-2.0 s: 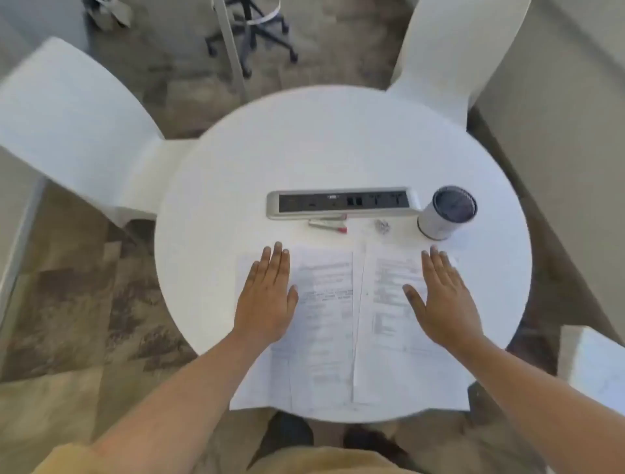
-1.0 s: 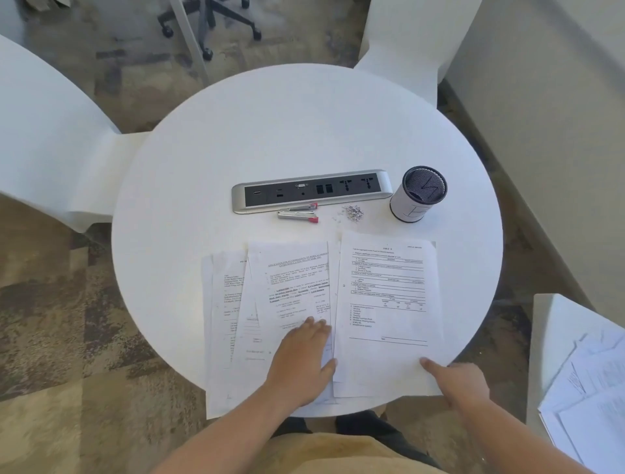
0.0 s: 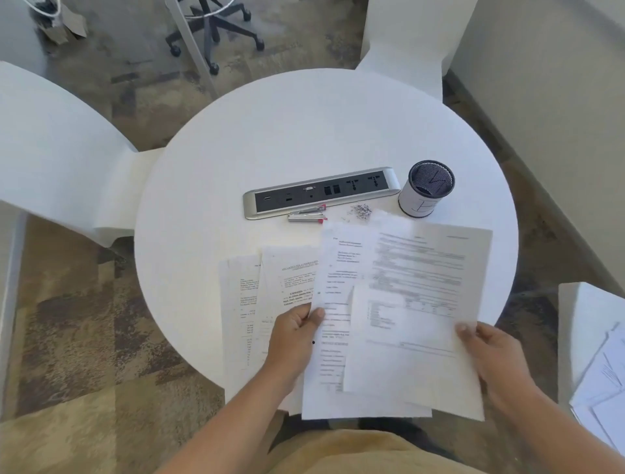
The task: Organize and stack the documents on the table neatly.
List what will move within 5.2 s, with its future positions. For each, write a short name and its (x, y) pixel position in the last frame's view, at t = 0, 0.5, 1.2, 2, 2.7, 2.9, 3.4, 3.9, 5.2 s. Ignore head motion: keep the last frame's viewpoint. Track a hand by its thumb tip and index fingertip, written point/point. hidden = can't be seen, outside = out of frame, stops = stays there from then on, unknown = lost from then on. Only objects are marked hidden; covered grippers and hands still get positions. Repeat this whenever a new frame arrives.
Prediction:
stack of printed documents: (405, 318) (378, 304) (382, 324) (385, 322) (350, 306) (358, 310) (374, 292) (348, 308) (397, 309)
left hand: (321, 307)/(333, 306) (315, 297)/(326, 293) (279, 303)/(279, 310) (294, 316)/(264, 311) (301, 292)/(300, 289) (287, 282)/(295, 284) (290, 286)/(298, 287) (298, 288)/(313, 287) (251, 330)/(227, 323)
right hand: (458, 323)/(452, 324) (431, 298)/(429, 290) (424, 306)/(419, 304) (435, 307)/(428, 307) (398, 283)/(395, 278) (408, 288)/(406, 287) (421, 266)/(415, 262) (399, 289)/(391, 283) (444, 310)/(438, 299)

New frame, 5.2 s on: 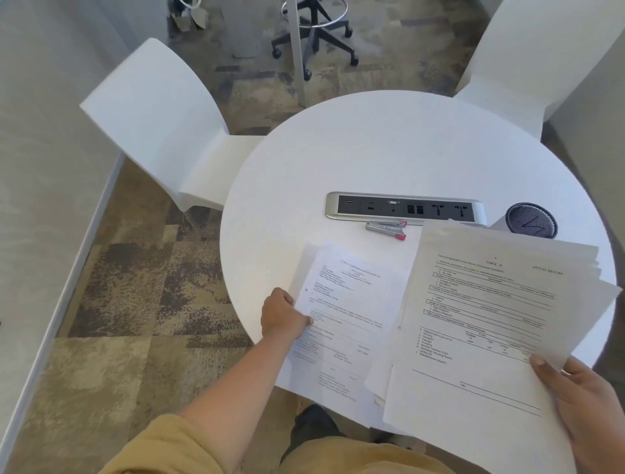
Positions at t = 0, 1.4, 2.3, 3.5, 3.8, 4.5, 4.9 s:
stack of printed documents: (483, 342) (488, 338) (442, 318) (449, 292) (460, 285) (465, 308) (464, 305)
left hand: (311, 320)/(292, 307) (302, 305)/(293, 303) (367, 285)/(376, 282) (398, 282)/(406, 267) (388, 237)/(406, 251) (390, 218)/(426, 231) (411, 232)/(410, 258)
right hand: (533, 359)/(523, 347) (544, 365)/(524, 346) (500, 333)/(491, 332) (482, 303)/(486, 292) (524, 287)/(526, 287) (561, 283)/(542, 277) (535, 289)/(536, 282)

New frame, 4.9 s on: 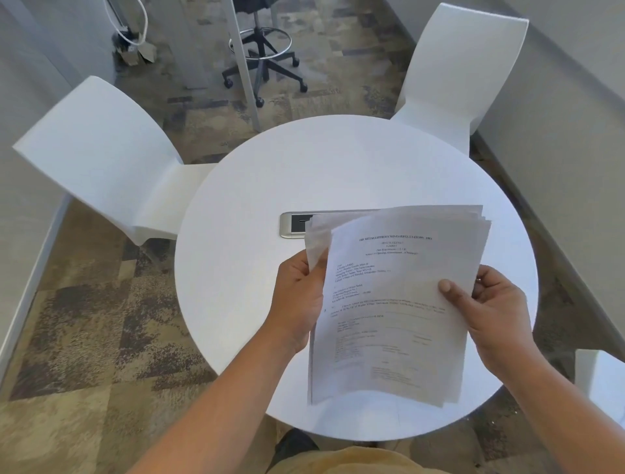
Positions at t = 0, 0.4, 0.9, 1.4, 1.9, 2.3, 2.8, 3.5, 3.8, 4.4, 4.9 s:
stack of printed documents: (393, 305) (384, 271) (386, 303) (263, 269) (365, 285) (370, 270) (375, 272) (376, 283) (381, 287) (363, 283) (363, 283)
left hand: (340, 245)/(345, 269) (325, 253)/(341, 248) (311, 236)/(323, 254) (248, 225)/(264, 224) (290, 198)/(294, 191) (301, 205)/(314, 213) (344, 246)/(346, 227) (340, 275)/(344, 264) (341, 282)/(347, 271) (263, 231)/(210, 208) (291, 293)/(295, 278)
right hand: (445, 283)/(450, 277) (427, 280)/(435, 278) (466, 263)/(464, 259) (567, 218)/(544, 226) (448, 204)/(447, 201) (453, 224)/(429, 236) (418, 261)/(421, 249) (403, 290)/(404, 278) (395, 299)/(399, 277) (422, 275)/(422, 278) (416, 295)/(417, 280)

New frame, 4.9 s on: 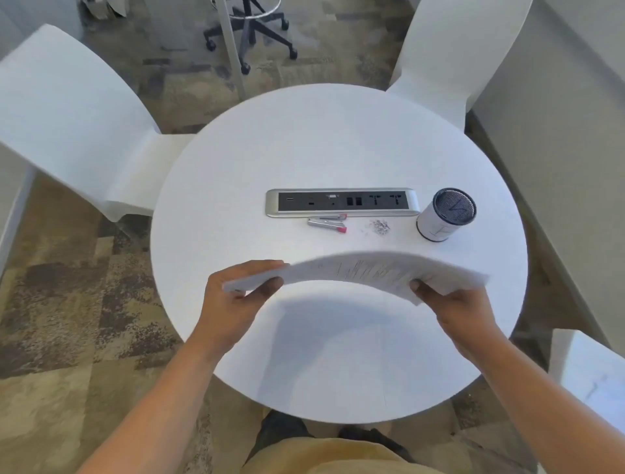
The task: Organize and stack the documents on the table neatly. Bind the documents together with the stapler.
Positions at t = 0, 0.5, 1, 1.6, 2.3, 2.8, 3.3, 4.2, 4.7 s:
stack of printed documents: (356, 269) (351, 266) (343, 269) (314, 308) (301, 293) (304, 288) (309, 284) (310, 288) (309, 292)
silver and pink stapler: (328, 224) (328, 224) (328, 224) (328, 224) (328, 224) (329, 224) (341, 198) (319, 224) (321, 227)
left hand: (278, 279)/(283, 264) (289, 274)/(289, 256) (284, 275)/(284, 263) (312, 223)/(315, 207) (293, 219)/(299, 215) (290, 226)/(292, 210) (292, 220)/(293, 217) (301, 225)/(300, 222) (297, 233)/(299, 230)
right hand: (411, 282)/(414, 266) (409, 272)/(409, 261) (395, 283)/(395, 269) (350, 264)/(355, 266) (331, 210)/(332, 221) (337, 229)/(339, 216) (335, 205)/(337, 185) (307, 234)/(301, 216) (305, 230)/(303, 223)

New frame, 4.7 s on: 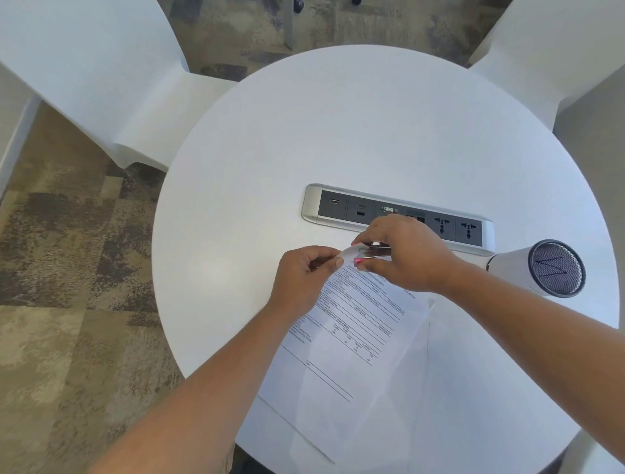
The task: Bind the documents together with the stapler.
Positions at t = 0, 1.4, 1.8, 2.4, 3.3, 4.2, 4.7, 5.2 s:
stack of printed documents: (342, 342) (320, 344) (319, 340) hidden hidden hidden hidden hidden
silver and pink stapler: (372, 254) (382, 242) stops
left hand: (340, 258)/(343, 253) (309, 267)/(313, 264) (311, 270)/(320, 266) unknown
right hand: (354, 261)/(352, 249) (393, 261)/(399, 230) (406, 289)/(400, 282) unknown

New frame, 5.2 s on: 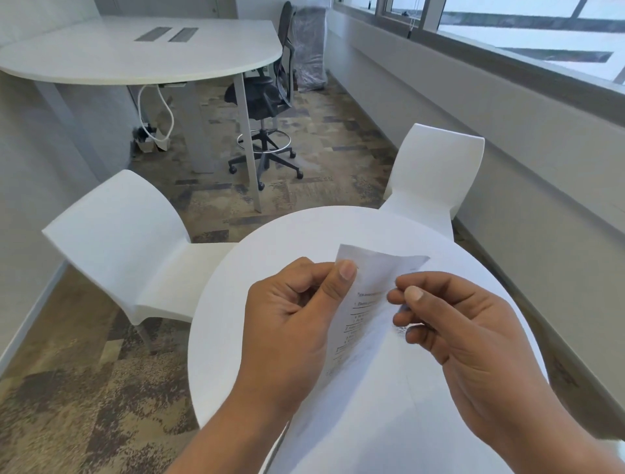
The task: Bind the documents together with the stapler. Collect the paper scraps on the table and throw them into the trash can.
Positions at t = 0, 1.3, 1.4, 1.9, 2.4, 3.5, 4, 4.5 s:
stack of printed documents: (353, 327) (285, 364) (280, 368) (277, 362) stops
left hand: (351, 264)/(366, 280) (241, 370)/(237, 351) (244, 372)/(229, 352) (265, 400)/(245, 366) (261, 402)/(242, 370) (351, 374)/(326, 351) stops
right hand: (414, 303)/(395, 287) (329, 378)/(323, 372) (326, 388)/(336, 368) (313, 406)/(317, 370) (313, 406)/(318, 370) (409, 345)/(407, 331) (400, 330)/(400, 315) (402, 327)/(395, 329)

